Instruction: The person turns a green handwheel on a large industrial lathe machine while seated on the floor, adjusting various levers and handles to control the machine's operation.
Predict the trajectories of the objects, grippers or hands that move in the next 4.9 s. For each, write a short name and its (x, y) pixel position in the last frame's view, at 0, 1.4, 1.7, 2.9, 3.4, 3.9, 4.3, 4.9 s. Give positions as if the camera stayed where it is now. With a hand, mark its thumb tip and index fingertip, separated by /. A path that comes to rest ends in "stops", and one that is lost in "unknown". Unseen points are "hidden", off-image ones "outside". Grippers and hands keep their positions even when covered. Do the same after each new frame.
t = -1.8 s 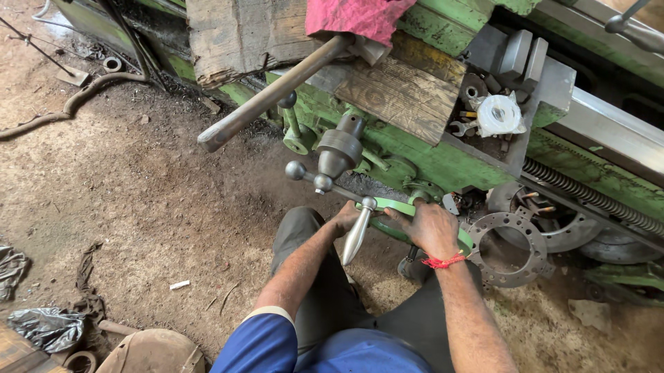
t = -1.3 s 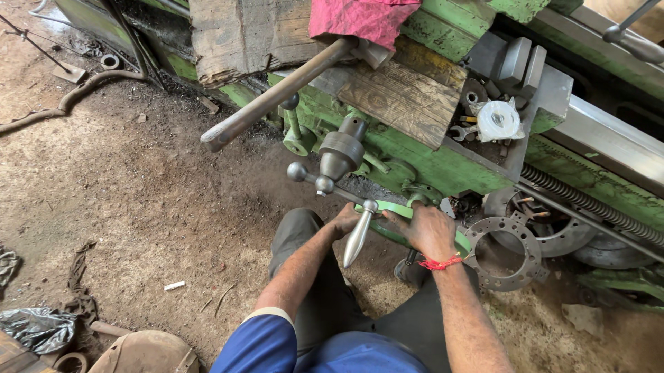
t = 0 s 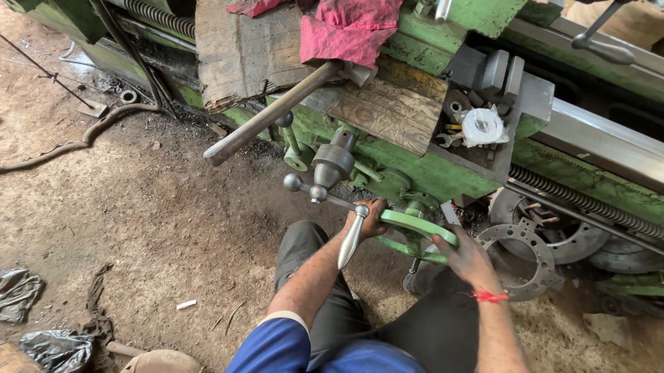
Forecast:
left hand: (388, 224)/(383, 208) (385, 210)/(375, 211) stops
right hand: (434, 237)/(450, 227) (430, 233)/(436, 229) (429, 235)/(436, 230) (404, 233)/(416, 215) (392, 225)/(408, 221) stops

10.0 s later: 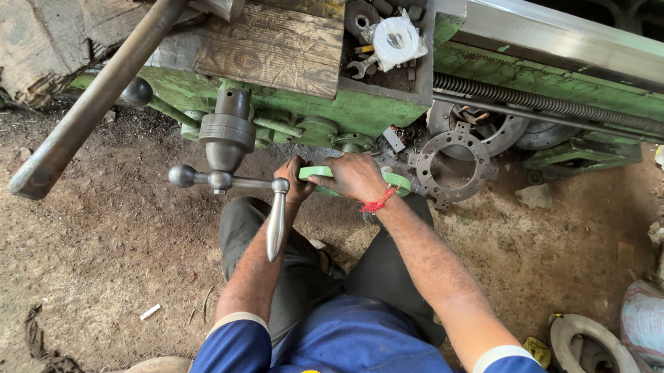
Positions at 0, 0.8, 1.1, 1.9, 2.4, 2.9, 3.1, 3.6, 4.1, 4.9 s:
right hand: (312, 184)/(335, 176) (309, 184)/(331, 175) (308, 184)/(329, 174) (306, 185)/(327, 175) (304, 184)/(325, 174) (302, 184)/(325, 177) (301, 184)/(325, 177) (300, 183)/(323, 177) (298, 183)/(324, 181) (296, 182)/(317, 175)

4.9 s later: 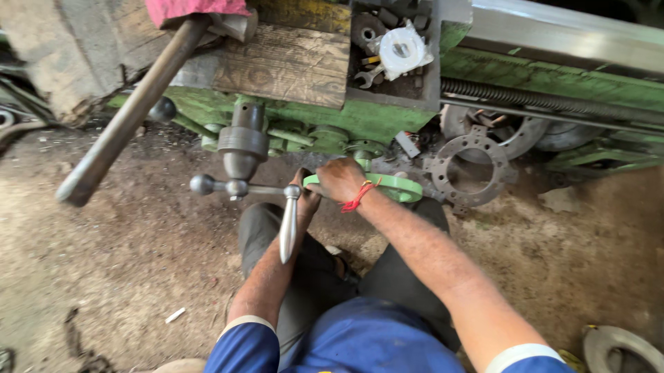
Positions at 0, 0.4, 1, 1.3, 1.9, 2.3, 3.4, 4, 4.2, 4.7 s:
green handwheel: (362, 186) (364, 188) (357, 185) (359, 185) (360, 188) (364, 192) (354, 175) (337, 189) (341, 189) (338, 185)
left hand: (322, 181)/(312, 178) (322, 184)/(314, 177) (313, 179)/(311, 176) (313, 180)/(312, 177) (324, 181)/(307, 171) (312, 191)/(304, 182) (313, 159)/(311, 153) (298, 178)/(294, 172) stops
right hand: (308, 188)/(329, 181) (307, 191)/(317, 165) (357, 191)/(367, 171) (349, 190)/(363, 179) (345, 187)/(365, 173) (349, 198)/(371, 181) (343, 168)/(363, 162) (321, 194)/(341, 175) (322, 196)/(343, 177) (320, 187)/(345, 178)

